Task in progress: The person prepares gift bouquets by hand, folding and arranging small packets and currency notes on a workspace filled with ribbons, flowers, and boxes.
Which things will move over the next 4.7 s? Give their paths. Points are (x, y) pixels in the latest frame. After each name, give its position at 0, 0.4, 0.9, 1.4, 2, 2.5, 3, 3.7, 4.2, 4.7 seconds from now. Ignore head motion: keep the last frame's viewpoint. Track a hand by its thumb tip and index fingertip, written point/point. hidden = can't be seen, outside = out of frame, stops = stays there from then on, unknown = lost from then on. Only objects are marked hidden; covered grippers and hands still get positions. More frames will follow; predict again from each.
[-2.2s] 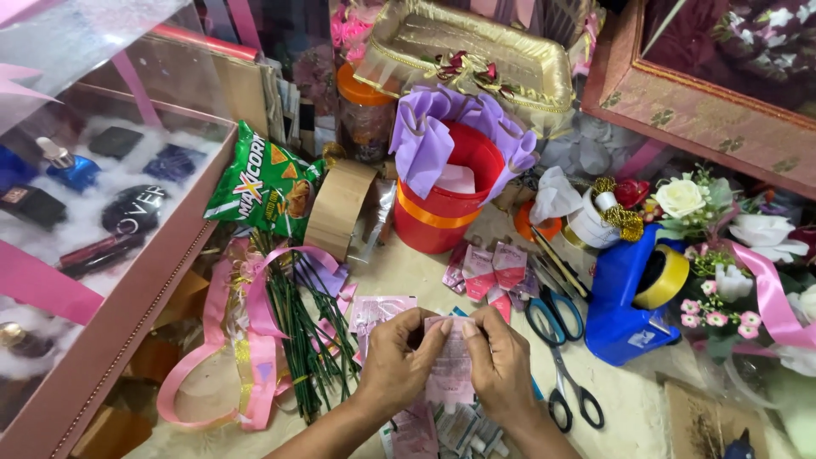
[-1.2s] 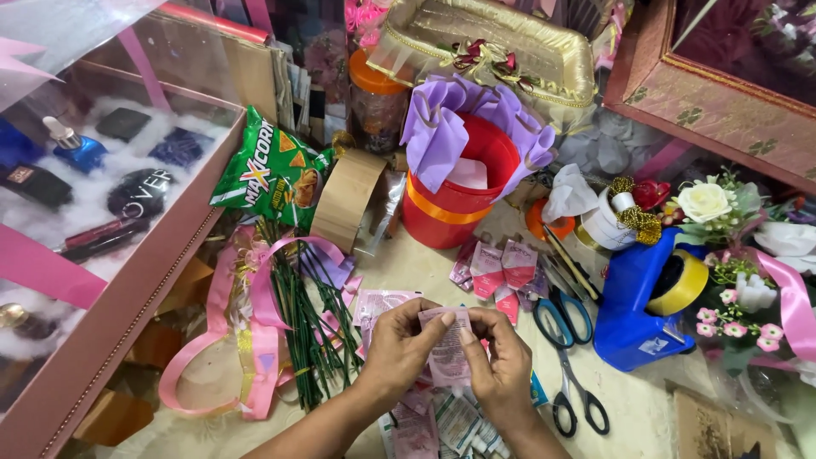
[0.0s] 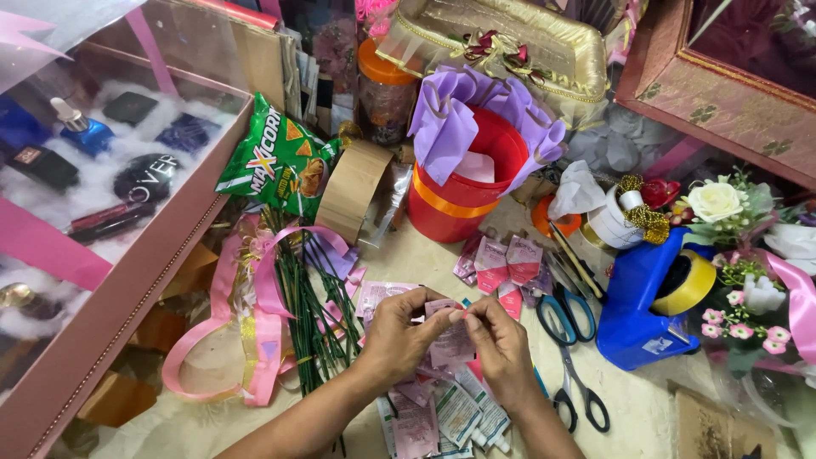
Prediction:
pink Pond's sachet: (447, 335) (446, 339) (453, 337) (453, 347) (454, 351) (455, 350) (456, 350) (449, 349) (447, 351) (454, 344)
left hand: (460, 313)/(459, 310) (457, 308)/(456, 314) (463, 314)/(462, 305) (462, 322)/(454, 308) (459, 323)/(462, 322) (471, 326)/(469, 325) (467, 322)/(464, 323) (461, 312)/(457, 321) (460, 314)/(456, 322) (460, 313)/(462, 302)

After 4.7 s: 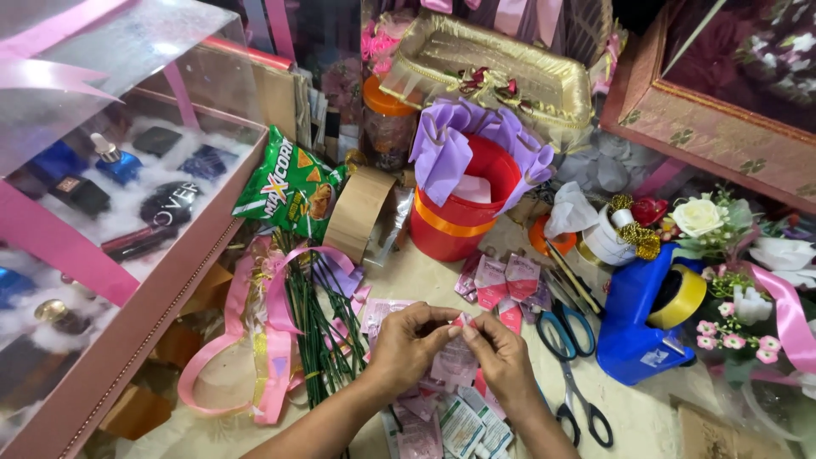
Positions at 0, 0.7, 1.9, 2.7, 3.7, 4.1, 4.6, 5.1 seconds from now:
pink Pond's sachet: (454, 354) (443, 352) (486, 344) (491, 341) stops
piece of clear tape: hidden hidden hidden (668, 343) (670, 345) (665, 346) (665, 347) (652, 356)
left hand: (459, 324)/(461, 314) (456, 318)/(454, 322) (499, 323)/(495, 331) (504, 320)/(500, 331) (506, 319)/(498, 331) (506, 318)/(498, 329) (505, 317)/(496, 329) (505, 314)/(502, 323)
right hand: (464, 327)/(464, 344) (462, 333)/(472, 354) (694, 332)/(687, 348) (674, 347)/(669, 357) (672, 351)/(668, 365) (662, 351)/(652, 365) (665, 351)/(652, 379) (645, 360)/(644, 389)

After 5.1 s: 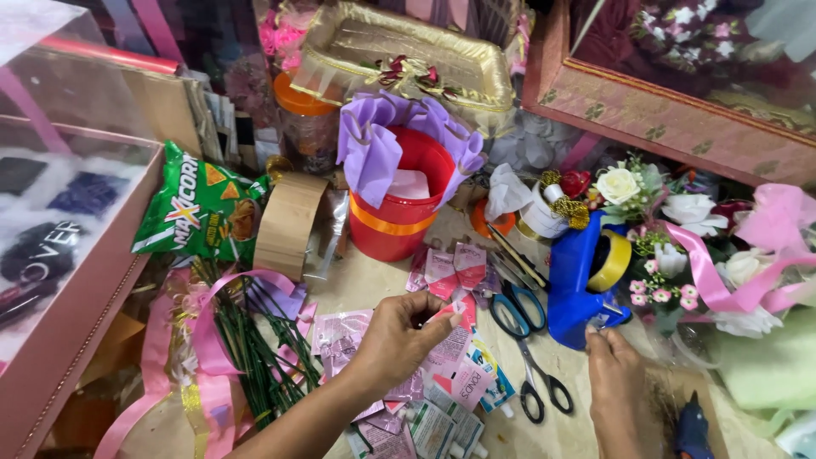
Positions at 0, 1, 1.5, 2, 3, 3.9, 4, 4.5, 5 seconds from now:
pink Pond's sachet: (447, 342) (441, 331) (449, 342) (443, 322) (431, 311) (426, 318) (424, 322) (438, 332) (443, 322)
piece of clear tape: (594, 325) (479, 338) (476, 336) (463, 310) hidden hidden hidden hidden hidden
left hand: (457, 316)/(455, 325) (462, 333)/(464, 336) (467, 336)/(463, 339) (450, 312)/(445, 312) (434, 301)/(441, 288) (426, 285)/(430, 293) (427, 286)/(432, 294) (450, 309)/(452, 290) (440, 307)/(432, 321)
right hand: (589, 329)/(592, 356) (480, 336)/(515, 361) (476, 338)/(507, 363) (471, 322)/(474, 346) (435, 309)/(424, 309) (425, 308)/(443, 299) (423, 311)/(434, 307) (450, 306)/(442, 326) (462, 299)/(453, 322)

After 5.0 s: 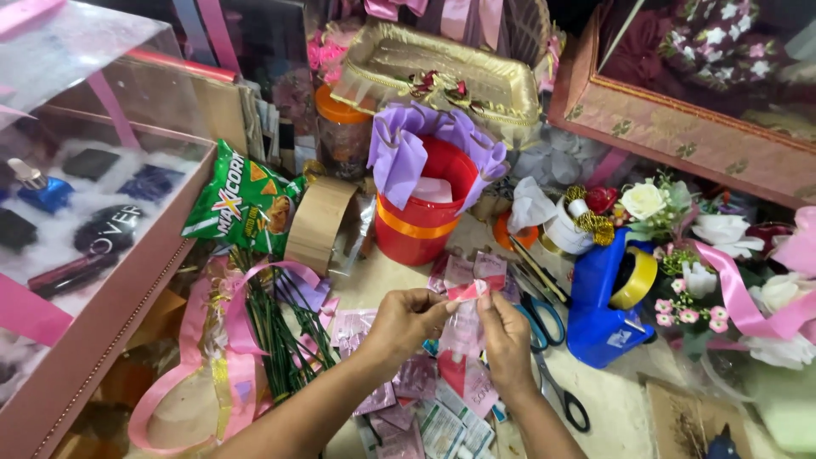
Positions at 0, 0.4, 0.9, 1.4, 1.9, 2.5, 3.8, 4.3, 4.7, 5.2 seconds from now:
pink Pond's sachet: (463, 319) (435, 330) (432, 356) (426, 352) (426, 355) (426, 356) (417, 342) (410, 365) (410, 365) (434, 338)
left hand: (460, 303)/(452, 316) (429, 305)/(425, 316) (438, 334)/(437, 322) (427, 327)/(432, 311) (430, 331)/(437, 311) (427, 331)/(426, 340) (415, 316)/(413, 313) (425, 328)/(422, 334) (424, 326)/(419, 339) (426, 329)/(430, 339)
right hand: (482, 297)/(472, 320) (545, 271)/(532, 261) (443, 323)/(439, 331) (442, 327)/(439, 334) (445, 326)/(444, 338) (447, 322)/(444, 337) (437, 328)/(439, 345) (426, 338)/(428, 356) (424, 340)/(429, 358) (458, 321)/(451, 334)

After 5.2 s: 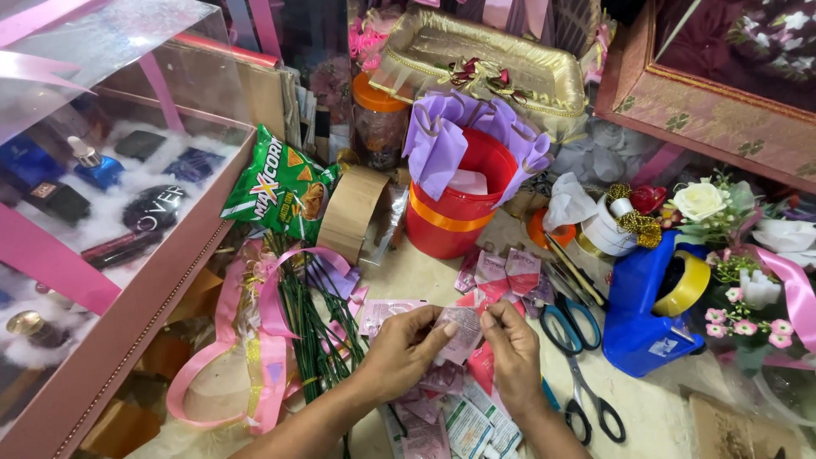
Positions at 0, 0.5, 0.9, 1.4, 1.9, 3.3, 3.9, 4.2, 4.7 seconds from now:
pink Pond's sachet: (462, 331) (462, 341) (467, 316) (466, 325) (524, 270) (496, 270) hidden hidden hidden
pink Pond's sachet: (483, 367) (483, 367) (483, 367) (483, 367) (483, 367) (478, 334) (571, 261) hidden (626, 194)
left hand: (454, 322)/(457, 332) (460, 334)/(443, 354) (439, 330)/(455, 314) (430, 317)/(441, 280) (422, 308)/(424, 275) (455, 332)/(453, 295) (535, 251)/(520, 260) (533, 243)/(494, 258) (540, 241)/(527, 226)
right hand: (487, 316)/(479, 329) (482, 315)/(469, 326) (518, 308)/(476, 302) (477, 330)/(470, 316) (536, 275)/(554, 250) (488, 308)/(502, 315) (540, 260)/(542, 275) (552, 264)/(541, 275) (577, 241)/(571, 266)

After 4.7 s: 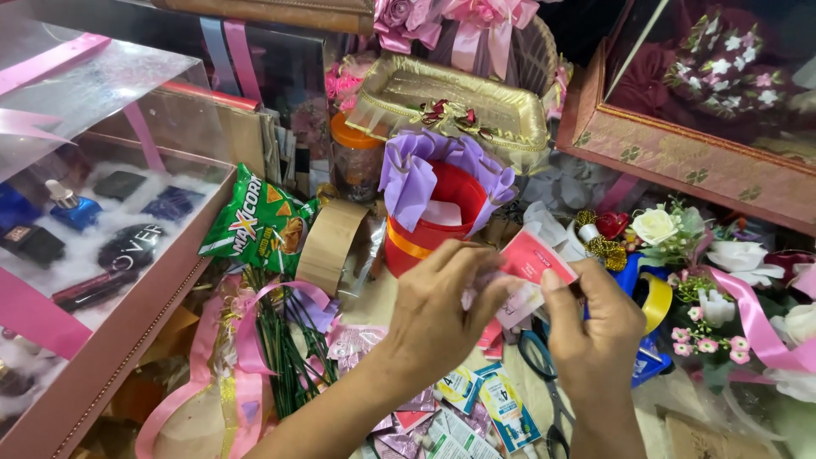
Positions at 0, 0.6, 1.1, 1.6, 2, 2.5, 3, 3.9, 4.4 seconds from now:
pink Pond's sachet: (524, 275) (504, 299) (503, 307) (519, 305) (521, 316) (526, 310) (523, 335) (523, 321) (534, 329)
left hand: (511, 278)/(499, 262) (506, 272)/(521, 274) (516, 282)/(515, 279) (517, 281)/(499, 300) (513, 279)/(486, 311) (519, 293)/(530, 281) (517, 300)/(535, 288) (531, 311)/(530, 295) (540, 309)/(533, 303)
right hand: (546, 276)/(543, 299) (530, 278)/(528, 280) (524, 287)/(517, 292) (545, 287)/(542, 278) (535, 292)/(536, 275) (544, 292)/(539, 285) (552, 301)/(544, 294) (545, 292)/(530, 288) (559, 285)/(539, 290)

